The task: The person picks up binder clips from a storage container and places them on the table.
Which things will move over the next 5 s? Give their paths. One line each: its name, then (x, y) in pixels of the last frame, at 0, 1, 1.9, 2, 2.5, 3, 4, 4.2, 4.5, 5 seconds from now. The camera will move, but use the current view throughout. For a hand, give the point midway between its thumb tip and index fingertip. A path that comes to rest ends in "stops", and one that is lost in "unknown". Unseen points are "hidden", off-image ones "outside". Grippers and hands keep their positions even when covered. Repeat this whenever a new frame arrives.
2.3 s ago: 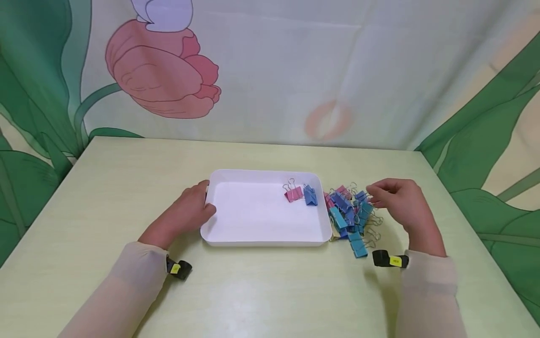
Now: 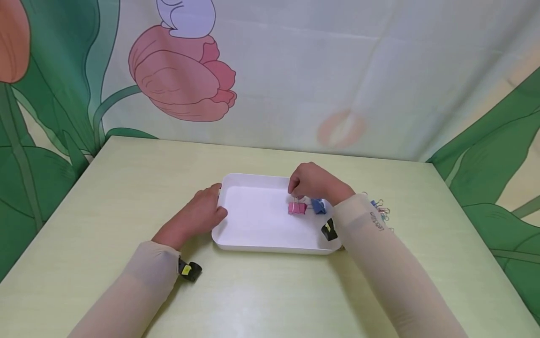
pink binder clip: (296, 207) (303, 196) (354, 194) (358, 195) (375, 200) (379, 208) (364, 210) stops
right hand: (284, 191) (298, 182) (352, 180) (356, 181) (370, 184) (368, 190) (364, 193) (362, 193) (353, 191) (322, 183)

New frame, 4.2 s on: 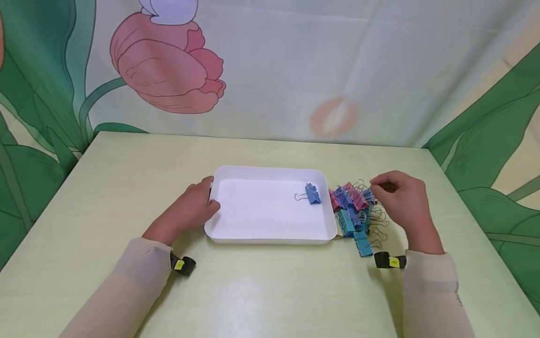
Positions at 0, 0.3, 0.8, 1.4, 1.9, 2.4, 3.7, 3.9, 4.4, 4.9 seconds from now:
blue binder clip: (312, 193) (312, 193) (312, 193) (312, 193) (312, 193) (304, 197) (338, 166) (362, 168) (398, 190) (393, 215)
right hand: (356, 182) (347, 181) (316, 174) (296, 184) (297, 189) (298, 190) (343, 166) (362, 164) (391, 181) (385, 199)

